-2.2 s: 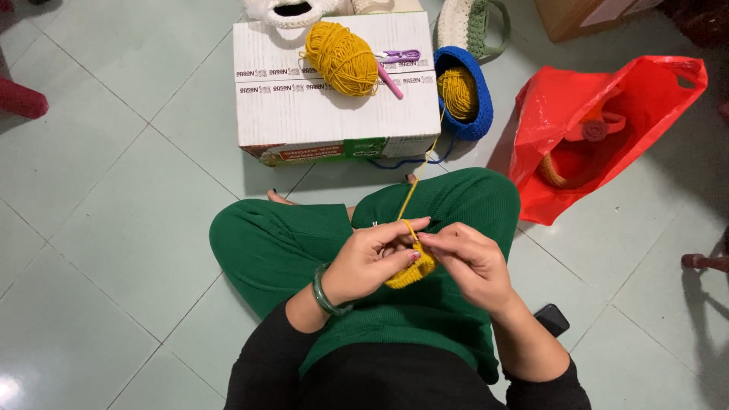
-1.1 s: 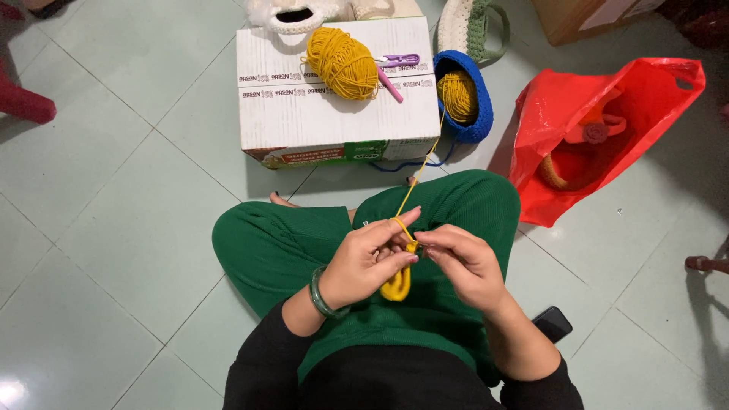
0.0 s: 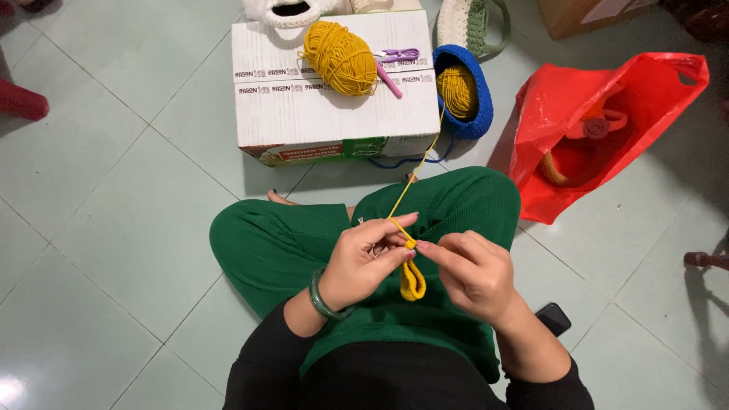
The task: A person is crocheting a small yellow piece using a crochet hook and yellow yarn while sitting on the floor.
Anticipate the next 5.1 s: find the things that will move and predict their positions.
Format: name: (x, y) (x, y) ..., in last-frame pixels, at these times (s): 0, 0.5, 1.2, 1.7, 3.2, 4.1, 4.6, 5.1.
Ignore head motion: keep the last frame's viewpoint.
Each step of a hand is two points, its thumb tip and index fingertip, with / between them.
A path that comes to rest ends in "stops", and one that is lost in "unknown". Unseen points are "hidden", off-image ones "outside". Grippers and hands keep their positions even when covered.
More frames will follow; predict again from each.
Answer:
small yellow crochet piece: (412, 278) (418, 258) (420, 265) (419, 269) (417, 286) (415, 284) (425, 288) (419, 286)
left hand: (413, 255)/(415, 220) (412, 245)/(412, 214) (413, 242)/(419, 216) (411, 240)/(392, 195) (413, 255)/(403, 197) stops
right hand: (442, 251)/(417, 243) (435, 247)/(416, 238) (427, 246)/(417, 238) (421, 248)/(415, 233) (421, 256)/(423, 245) stops

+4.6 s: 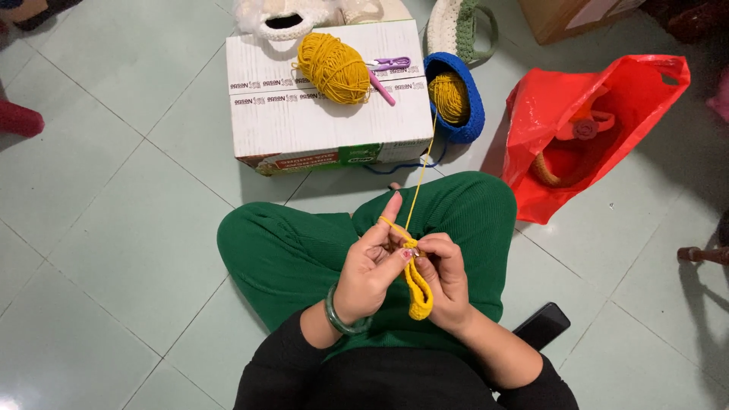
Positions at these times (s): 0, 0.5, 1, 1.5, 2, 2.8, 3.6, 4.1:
small yellow crochet piece: (419, 289) (413, 287) (386, 291) (412, 283) (386, 292) (387, 288) (401, 264) (405, 252)
left hand: (410, 254)/(394, 197) (406, 253)/(393, 202) (397, 256)/(408, 216) (409, 255)/(419, 249) (395, 254)/(404, 215) (398, 255)/(414, 226) (404, 258)/(412, 218) (400, 257)/(409, 242)

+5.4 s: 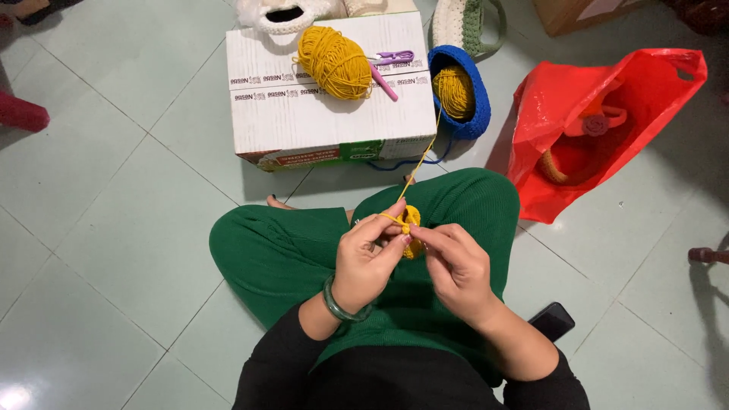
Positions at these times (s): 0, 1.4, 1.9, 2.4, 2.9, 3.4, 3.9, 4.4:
small yellow crochet piece: (411, 232) (413, 233) (407, 276) (407, 273) (405, 284) (393, 284) (422, 251) (412, 250)
left hand: (410, 238)/(404, 201) (409, 238)/(407, 203) (409, 247)/(423, 235) (414, 249)/(421, 239) (411, 252)/(421, 214) (400, 252)/(419, 217) (419, 256)/(433, 231) (424, 261)/(429, 237)
right hand: (431, 244)/(412, 229) (432, 244)/(416, 230) (435, 247)/(421, 233) (433, 250)/(420, 238) (431, 250)/(424, 242) (441, 246)/(433, 243) (446, 250)/(428, 240) (441, 253)/(426, 240)

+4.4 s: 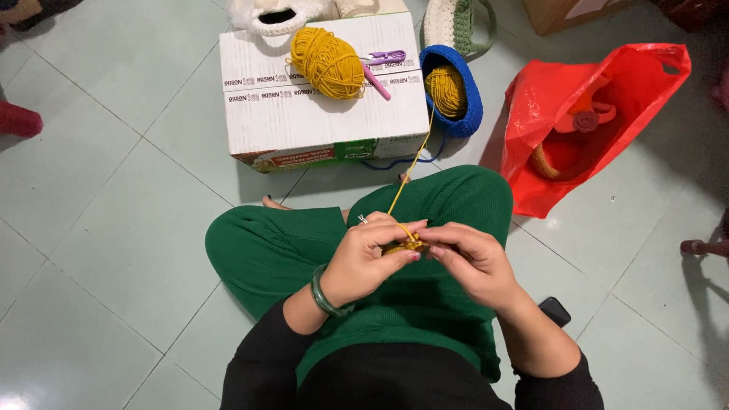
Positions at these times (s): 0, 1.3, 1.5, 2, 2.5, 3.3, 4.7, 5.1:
small yellow crochet piece: (407, 246) (383, 256) (382, 249) (386, 223) (392, 249) (369, 211) (387, 226) (388, 243)
left hand: (419, 257)/(424, 233) (393, 249)/(389, 208) (394, 248)/(391, 219) (390, 236)/(387, 210) (391, 244)/(391, 208) (388, 229)/(390, 205) (394, 236)/(390, 207) (395, 239)/(395, 214)
right hand: (436, 249)/(421, 237) (403, 231)/(390, 222) (400, 234)/(388, 223) (409, 229)/(398, 215) (415, 243)/(396, 236) (419, 239)/(394, 226) (406, 244)/(395, 231) (407, 243)/(392, 231)

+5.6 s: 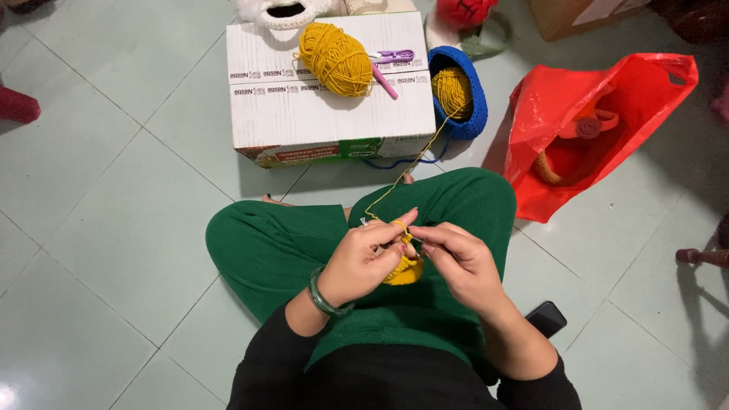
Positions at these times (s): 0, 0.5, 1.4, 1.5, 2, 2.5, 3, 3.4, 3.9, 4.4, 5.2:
small yellow crochet piece: (404, 266) (398, 216) (374, 270) (373, 270) (402, 246) (404, 250) (405, 232) (403, 232) (400, 221) (409, 226) (409, 229)
metal crochet hook with yellow handle: (415, 239) (416, 239) (417, 239) (418, 242) hidden hidden hidden (431, 236) hidden hidden hidden
left hand: (406, 250)/(414, 228) (414, 232)/(423, 210) (390, 240)/(417, 218) (390, 241)/(417, 223) (405, 240)/(414, 213) (410, 245)/(412, 207) (405, 238)/(410, 202) (403, 237)/(408, 219) (399, 219)/(403, 219) (405, 222)/(407, 214) (401, 230)/(409, 204)
right hand: (426, 248)/(412, 232) (431, 237)/(419, 226) (431, 241)/(426, 238) (430, 246)/(425, 241) (430, 237)/(416, 231) (426, 236)/(415, 229) (427, 235)/(418, 225) (435, 240)/(411, 232) (431, 235)/(409, 220) stops

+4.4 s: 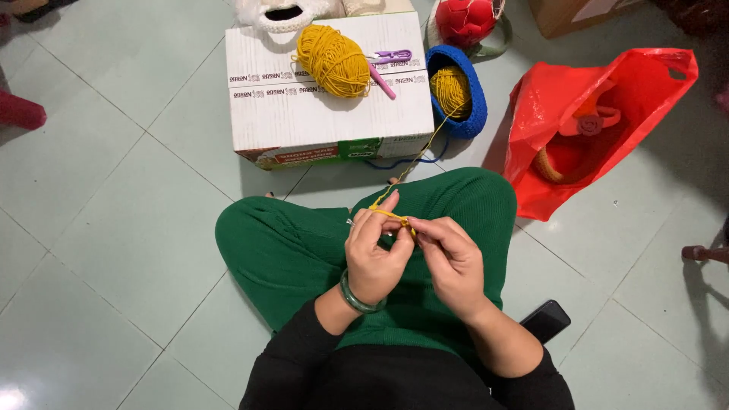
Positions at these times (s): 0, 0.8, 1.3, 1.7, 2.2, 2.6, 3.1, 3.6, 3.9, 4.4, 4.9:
small yellow crochet piece: (407, 227) (406, 230) (406, 210) (404, 224) (396, 240) (385, 269) (396, 244) (406, 235) (400, 242) (399, 256) (395, 255)
metal crochet hook with yellow handle: hidden hidden hidden hidden (414, 241) (413, 245) (429, 246) hidden hidden hidden hidden
left hand: (403, 223)/(404, 215) (398, 231)/(405, 205) (401, 217)/(403, 197) (410, 238)/(406, 204) (402, 244)/(405, 206) (401, 250)/(406, 213) (401, 248)/(407, 218) (400, 241)/(403, 210) (403, 243)/(411, 218) (404, 246)/(400, 206) (403, 246)/(398, 206)
right hand: (422, 235)/(409, 222) (424, 232)/(411, 223) (420, 228)/(406, 214) (421, 235)/(409, 227) (423, 239)/(412, 228) (424, 247)/(414, 236) (431, 249)/(409, 238) (428, 249)/(406, 239) (424, 248)/(409, 241) (417, 246)/(408, 233) (417, 248)/(404, 229)

